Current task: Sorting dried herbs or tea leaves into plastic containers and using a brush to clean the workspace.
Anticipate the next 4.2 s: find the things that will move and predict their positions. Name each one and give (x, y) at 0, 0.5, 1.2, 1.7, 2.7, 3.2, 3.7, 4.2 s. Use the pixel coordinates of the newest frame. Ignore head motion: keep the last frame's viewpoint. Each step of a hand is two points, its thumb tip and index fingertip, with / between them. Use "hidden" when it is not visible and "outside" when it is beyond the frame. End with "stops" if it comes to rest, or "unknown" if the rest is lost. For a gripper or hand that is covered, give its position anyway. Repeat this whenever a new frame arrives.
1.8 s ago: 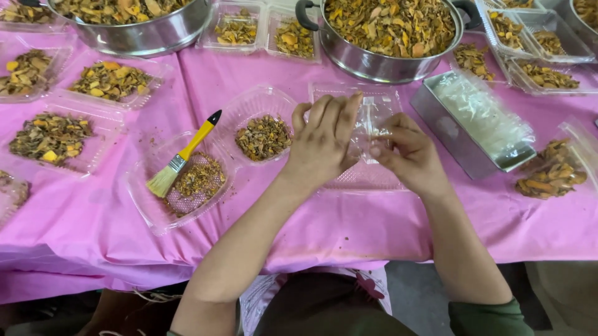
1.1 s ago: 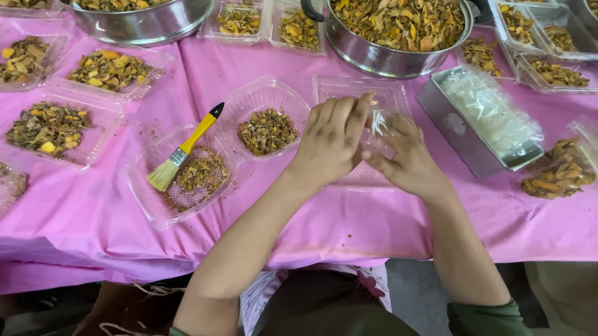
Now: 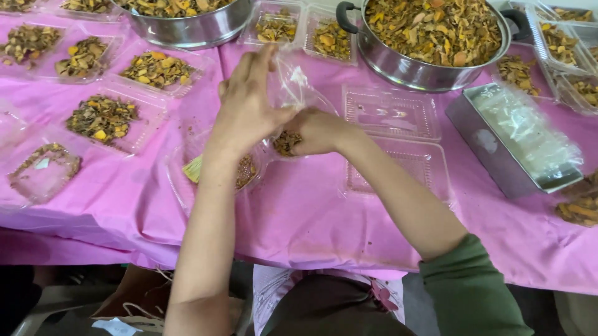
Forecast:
small clear plastic zip bag: (292, 86) (272, 124) (289, 108) (290, 107) (295, 112) stops
left hand: (302, 110)/(276, 48) (274, 153)/(251, 110) (287, 138)/(271, 95) (296, 114)/(278, 77) (297, 121)/(283, 87) (307, 118)/(288, 92) (307, 118)/(286, 87) (290, 111)/(285, 78)
right hand: (295, 150)/(284, 137) (292, 125)/(279, 110) (307, 123)/(298, 110) (325, 72)/(319, 59) (306, 88)/(299, 87) (310, 83)/(312, 81) (306, 73)/(289, 78) (309, 77)/(295, 85)

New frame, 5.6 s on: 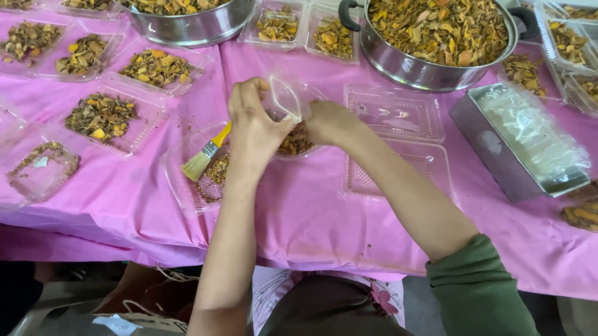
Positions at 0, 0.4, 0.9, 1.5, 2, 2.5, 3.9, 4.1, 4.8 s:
small clear plastic zip bag: (283, 101) (291, 103) (299, 103) (299, 105) (299, 105) (262, 94) (289, 102) (287, 101) (284, 108)
left hand: (286, 121)/(266, 87) (288, 126)/(269, 93) (294, 125)/(275, 95) (304, 122)/(282, 96) (316, 114)/(283, 98) (290, 94)/(265, 88) (283, 119)/(269, 101) (281, 121)/(269, 103) (314, 117)/(275, 79)
right hand: (303, 136)/(309, 125) (323, 94)/(317, 89) (317, 89)/(313, 78) (315, 86)/(315, 93) (310, 107)/(313, 119) (316, 86)/(304, 90) (301, 69)/(301, 69) (293, 79)/(293, 78) (292, 69)/(281, 58)

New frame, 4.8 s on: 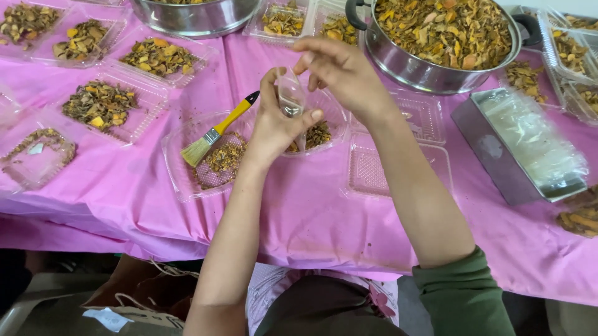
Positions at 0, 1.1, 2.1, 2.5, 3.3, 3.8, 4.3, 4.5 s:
small clear plastic zip bag: (292, 101) (299, 96) (279, 89) (282, 91) (299, 95) (300, 100) (281, 92) (284, 91)
left hand: (322, 111)/(283, 71) (300, 110)/(281, 78) (306, 91)/(271, 68) (310, 104)/(271, 69) (307, 107)/(286, 77) (323, 112)/(293, 78) (307, 98)/(272, 68) (308, 103)/(274, 67)
right hand: (302, 61)/(291, 50) (320, 79)/(318, 64) (295, 154)/(300, 143) (300, 131)/(298, 133) (317, 88)/(304, 72) (336, 61)/(316, 46) (318, 147)/(300, 137) (311, 148)/(287, 151)

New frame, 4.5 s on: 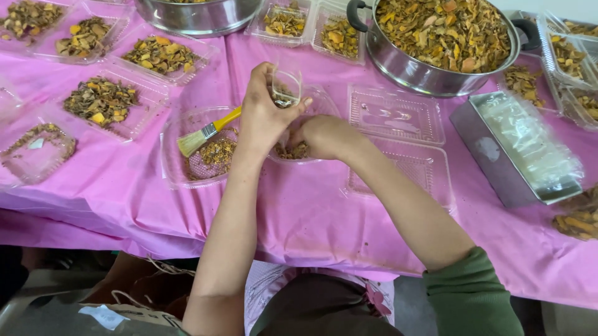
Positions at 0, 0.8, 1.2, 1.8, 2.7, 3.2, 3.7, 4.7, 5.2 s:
small clear plastic zip bag: (285, 91) (300, 98) (302, 97) (307, 102) (278, 93) (291, 100) (298, 100) (272, 89) (271, 87)
small heap of dried herb pieces: (292, 149) (292, 149) (292, 149) (313, 102) (267, 93) (286, 106) (294, 106) (270, 92) (268, 88)
left hand: (309, 103)/(276, 67) (299, 125)/(282, 77) (315, 119)/(287, 78) (322, 119)/(297, 85) (305, 96)/(271, 72) (303, 118)/(281, 74) (308, 119)/(282, 83) (301, 93)/(261, 69) (298, 91)/(262, 71)
right hand: (312, 148)/(287, 150) (323, 80)/(320, 65) (320, 83)/(319, 63) (324, 94)/(307, 65) (300, 154)/(290, 156) (309, 96)/(307, 82) (306, 85)/(303, 70) (300, 160)/(301, 153) (308, 154)/(309, 160)

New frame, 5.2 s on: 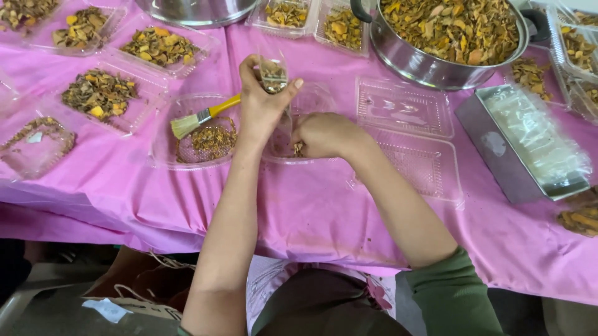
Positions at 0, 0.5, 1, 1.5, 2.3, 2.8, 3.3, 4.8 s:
small clear plastic zip bag: (274, 78) (280, 81) (301, 96) (312, 96) (282, 83) (279, 78) (300, 90) (275, 80)
small heap of dried herb pieces: (274, 77) (280, 80) (300, 100) (312, 99) (282, 83) (279, 77) (300, 91) (275, 78)
left hand: (301, 83)/(264, 62) (308, 88)/(266, 58) (308, 114)/(290, 72) (320, 119)/(300, 73) (307, 91)/(278, 67) (305, 87)/(260, 55) (312, 101)/(289, 64) (299, 84)/(262, 61)
right hand: (311, 148)/(312, 154) (316, 146)/(307, 148) (325, 84)/(323, 71) (329, 74)/(317, 67) (312, 160)/(300, 151) (320, 131)/(309, 139) (320, 69)/(318, 65) (315, 145)/(317, 147)

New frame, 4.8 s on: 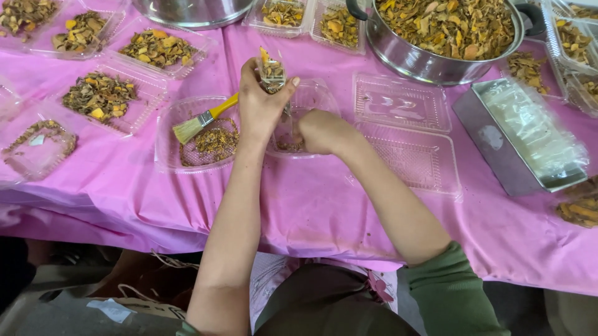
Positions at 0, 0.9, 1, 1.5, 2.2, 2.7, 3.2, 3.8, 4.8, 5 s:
small clear plastic zip bag: (273, 78) (304, 93) (304, 92) (299, 88) (281, 85) (285, 86) (282, 88) (415, 16) (506, 14) (482, 28)
small heap of dried herb pieces: (273, 77) (304, 95) (304, 93) (299, 88) hidden hidden (283, 90) hidden (497, 14) hidden
left hand: (297, 81)/(260, 59) (316, 113)/(294, 70) (319, 111)/(293, 68) (310, 104)/(284, 65) (299, 91)/(264, 63) (304, 89)/(267, 61) (316, 95)/(248, 46) (283, 73)/(238, 40) (294, 82)/(275, 51) (296, 78)/(279, 52)
right hand: (314, 142)/(316, 144) (307, 77)/(304, 69) (316, 72)/(306, 63) (323, 77)/(299, 61) (269, 84)/(275, 86) (263, 84)/(267, 82) (275, 73)/(293, 82) (408, 1)/(404, 12) outside (494, 18)/(510, 10)

